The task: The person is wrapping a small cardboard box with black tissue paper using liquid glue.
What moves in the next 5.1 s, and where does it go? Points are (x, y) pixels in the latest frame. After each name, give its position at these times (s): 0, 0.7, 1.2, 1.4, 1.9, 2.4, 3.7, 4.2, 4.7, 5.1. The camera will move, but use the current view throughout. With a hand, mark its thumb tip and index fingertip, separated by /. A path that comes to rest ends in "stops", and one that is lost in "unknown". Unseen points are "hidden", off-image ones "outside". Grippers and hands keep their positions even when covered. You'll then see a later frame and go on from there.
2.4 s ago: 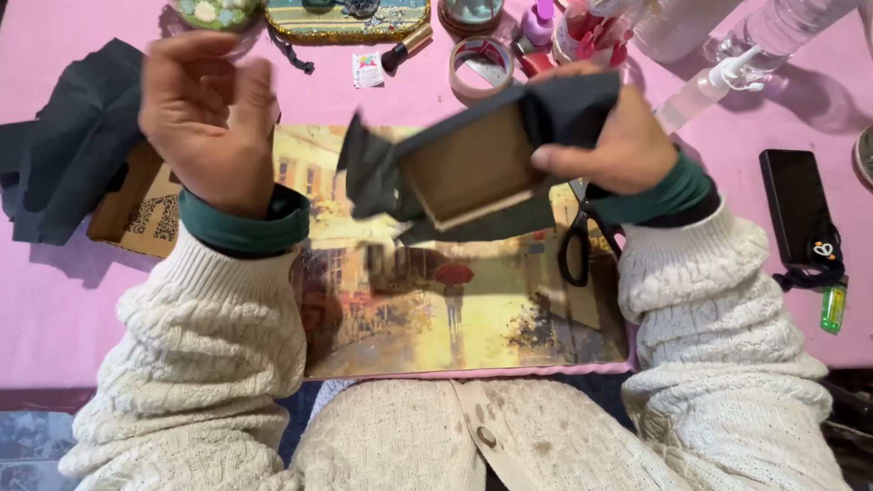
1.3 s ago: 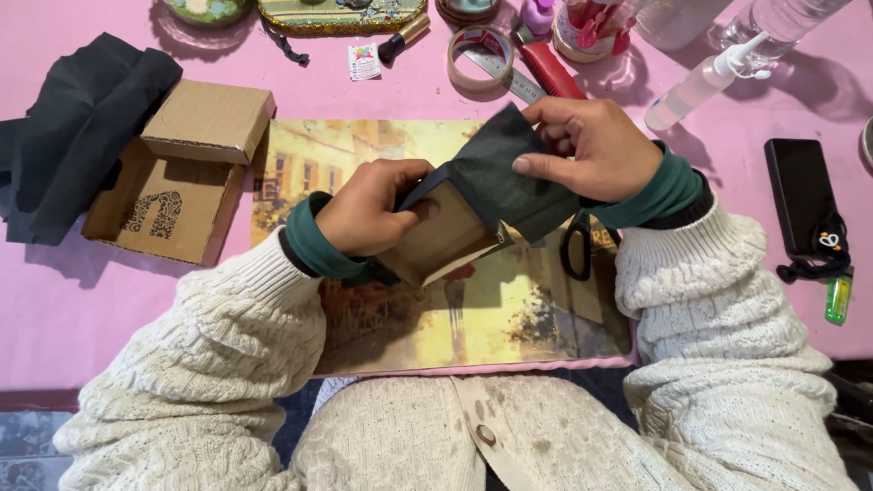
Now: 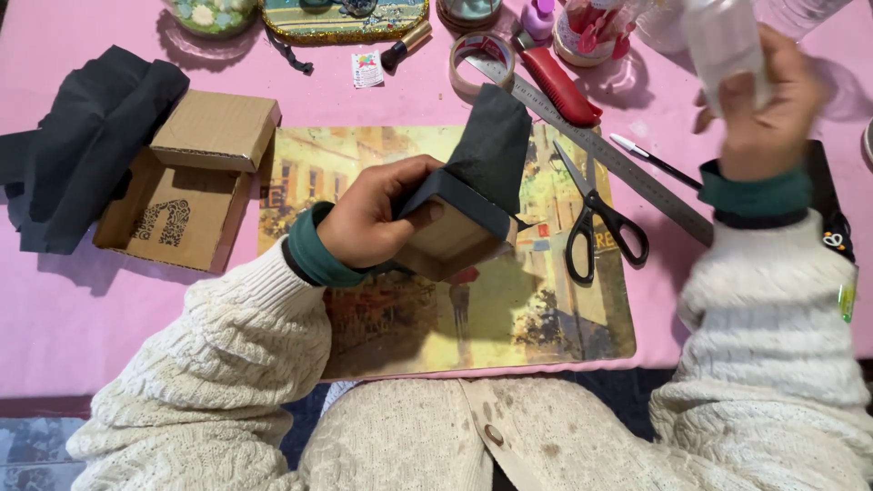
small cardboard box partly wrapped in black tissue paper: (457, 222) (462, 229) (467, 235) (470, 237) (472, 242) (471, 244) (462, 223) stops
clear glue bottle with white nozzle: (723, 48) (666, 109) (627, 146) (626, 149) (608, 160) (606, 162) (640, 142) (672, 116) (682, 115) (671, 108)
left hand: (432, 216)/(452, 190) (421, 234)/(463, 196) (419, 255)/(465, 202) (418, 252)/(469, 207) (418, 258)/(468, 209) (429, 260)/(472, 211) (423, 245)/(455, 193) (411, 226)/(430, 185) (410, 230)/(434, 188) (412, 232)/(436, 189)
right hand: (734, 64)/(741, 24) (675, 146)/(649, 114) (621, 215)/(615, 111) (615, 202)/(614, 114) (597, 212)/(607, 119) (594, 211)/(612, 123) (615, 187)/(648, 123) (639, 144)/(686, 137) (645, 130)/(671, 90) (660, 140)/(642, 80)

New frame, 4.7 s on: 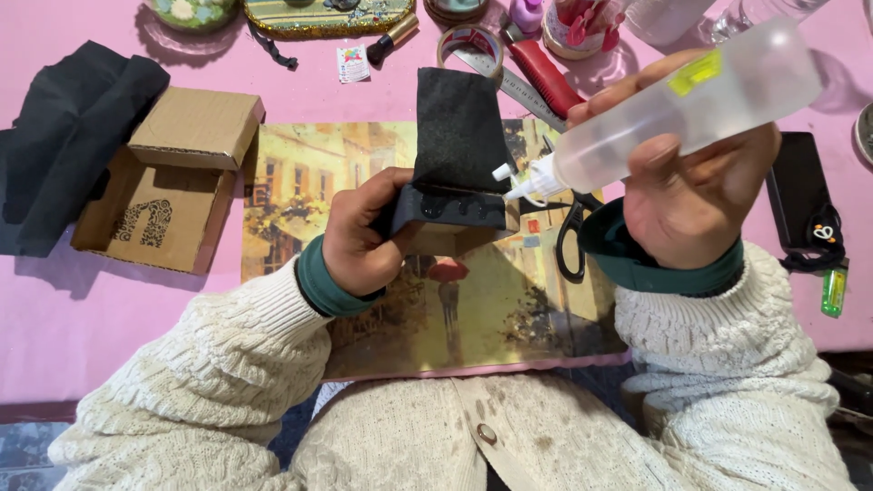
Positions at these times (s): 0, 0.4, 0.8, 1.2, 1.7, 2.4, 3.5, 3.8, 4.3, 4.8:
small cardboard box partly wrapped in black tissue paper: (454, 215) (455, 215) (455, 214) (456, 217) (453, 213) (448, 210) (432, 219) stops
clear glue bottle with white nozzle: (678, 109) (668, 103) (666, 86) (647, 110) (683, 103) (658, 133) (665, 199) (653, 216) (668, 191) (645, 193)
left hand: (404, 228)/(427, 185) (406, 231)/(430, 187) (406, 228)/(430, 185) (406, 233)/(434, 188) (403, 226)/(426, 181) (405, 220)/(426, 178) (414, 201)/(421, 162) (417, 202)/(425, 165) stops
right hand: (641, 125)/(667, 84) (656, 135)/(637, 73) (682, 95)/(642, 50) (627, 143)/(628, 78) (654, 149)/(688, 150) (621, 178)/(658, 127) (620, 227)/(689, 134) (614, 256)/(663, 154) (611, 212)/(691, 129) (608, 232)/(654, 141)

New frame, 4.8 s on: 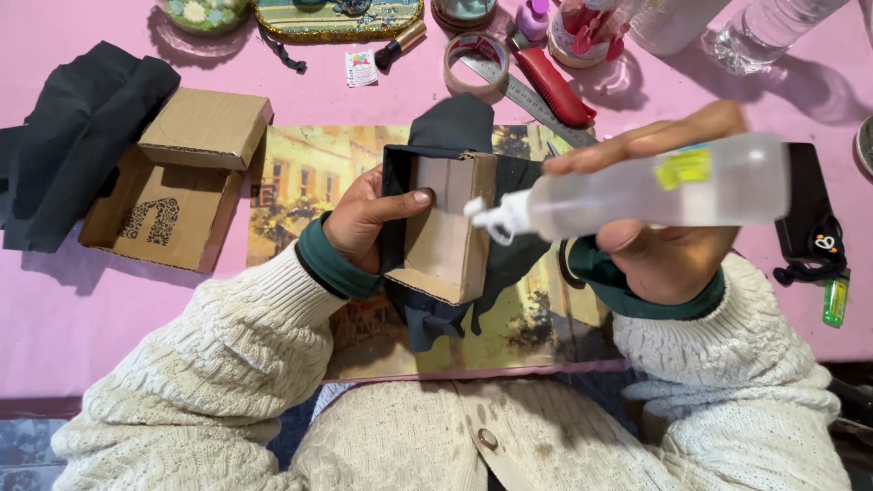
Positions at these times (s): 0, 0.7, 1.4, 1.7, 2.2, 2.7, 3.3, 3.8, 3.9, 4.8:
small cardboard box partly wrapped in black tissue paper: (439, 222) (436, 218) (435, 212) (450, 213) (456, 220) (456, 223) (459, 226) (461, 241) (460, 240) (448, 233)
clear glue bottle with white nozzle: (647, 188) (634, 206) (717, 38) (745, 46) (699, 129) (695, 115) (688, 126) stops
left hand: (425, 203)/(433, 168) (420, 199)/(426, 164) (408, 200)/(415, 150) (424, 206)/(431, 156) (423, 218)/(442, 177) (429, 218)/(445, 178) (432, 221)/(453, 187) (442, 234)/(449, 202) (442, 229)/(447, 200) (437, 220)/(455, 178)
right hand: (609, 234)/(653, 146) (596, 245)/(653, 160) outside outside (674, 146)/(658, 128) (655, 147)/(676, 133) (599, 124)/(584, 107) (512, 191)/(526, 181) (511, 188)/(536, 182) (479, 243)/(489, 238)

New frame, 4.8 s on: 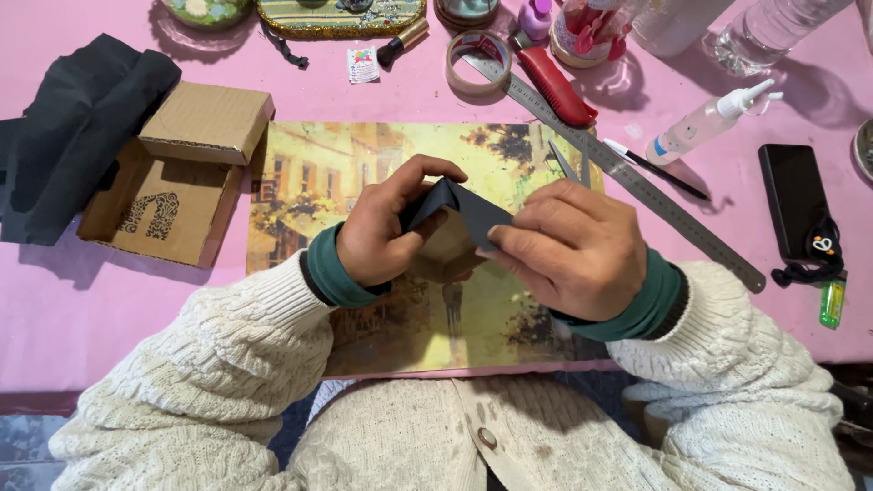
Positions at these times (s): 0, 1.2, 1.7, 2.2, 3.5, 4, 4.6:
small cardboard box partly wrapped in black tissue paper: (453, 229) (458, 224) (433, 209) (425, 199) (420, 199) stops
left hand: (441, 216)/(461, 174) (403, 238)/(441, 177) (412, 189)/(403, 131) (409, 179)/(380, 112) (405, 178)/(374, 109) (400, 176)/(371, 108) (399, 170)/(365, 104)
right hand: (486, 240)/(495, 236) (544, 312)/(532, 250) (522, 190)/(521, 152) (535, 177)/(546, 157) (491, 215)/(502, 207) (481, 221)/(481, 207) (490, 221)/(504, 196)

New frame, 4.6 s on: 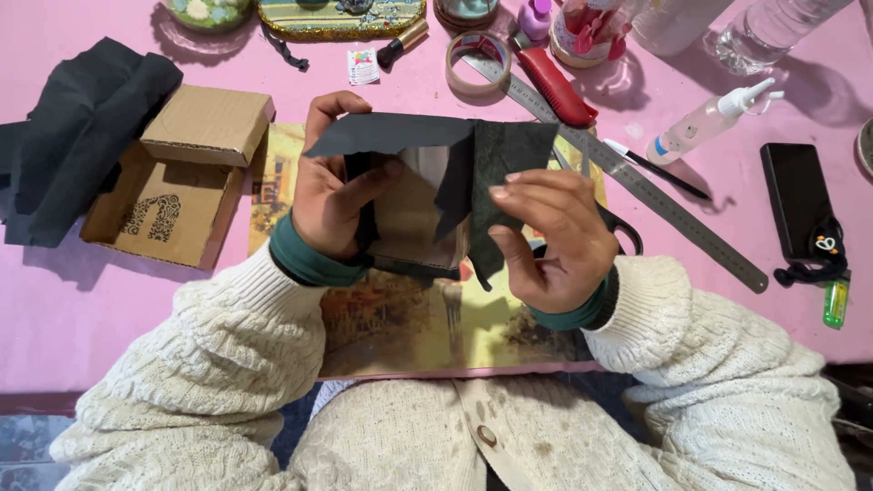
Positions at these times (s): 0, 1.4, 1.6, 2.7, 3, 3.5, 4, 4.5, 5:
small cardboard box partly wrapped in black tissue paper: (412, 198) (415, 208) (411, 202) (414, 208) (415, 207) (441, 216) (445, 227) (452, 237) (459, 244)
left hand: (395, 174)/(361, 109) (405, 186)/(384, 122) (397, 183)/(374, 116) (399, 191)/(384, 120) (403, 188)/(383, 120) (391, 217)/(404, 159) (385, 220)/(398, 150) (389, 235)/(410, 155) (394, 242)/(415, 159)
right hand: (485, 224)/(499, 199) (477, 319)/(473, 175) (488, 347)/(450, 211) (491, 337)/(457, 198) (525, 329)/(486, 162) (598, 275)/(486, 146) (550, 294)/(438, 181) (552, 271)/(438, 183) (561, 263)/(438, 211)

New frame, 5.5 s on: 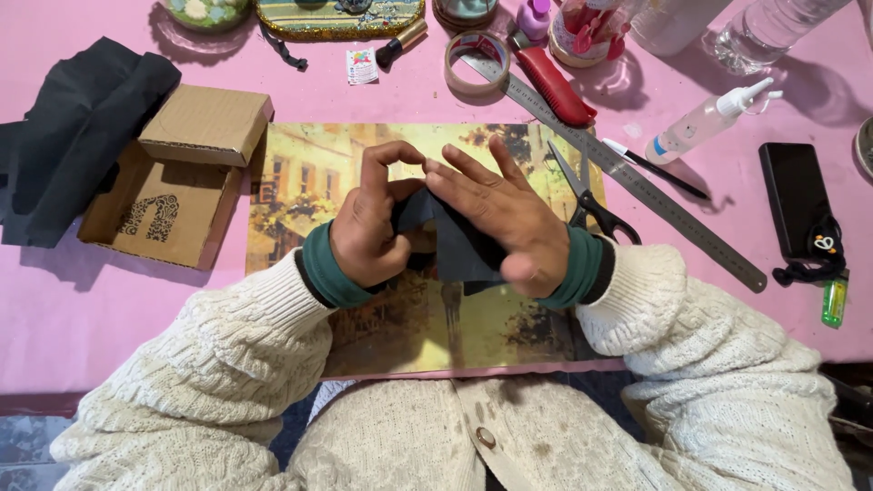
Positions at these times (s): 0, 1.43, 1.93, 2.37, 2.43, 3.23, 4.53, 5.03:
small cardboard box partly wrapped in black tissue paper: (453, 236) (443, 220) (437, 211) (431, 207) (431, 206) (423, 212) (417, 182) (442, 162)
left hand: (390, 229)/(411, 152) (406, 202)/(407, 122) (379, 208)/(399, 116) (399, 185)/(389, 103) (396, 183)/(385, 99) (407, 180)/(397, 109) (403, 167)/(371, 118) (420, 181)/(399, 88)
right hand: (525, 294)/(426, 179) (492, 196)/(450, 138) (595, 243)/(457, 137) (616, 230)/(480, 118) (608, 231)/(482, 113) (501, 183)/(503, 138) (456, 231)/(480, 224) (473, 217)/(492, 237)

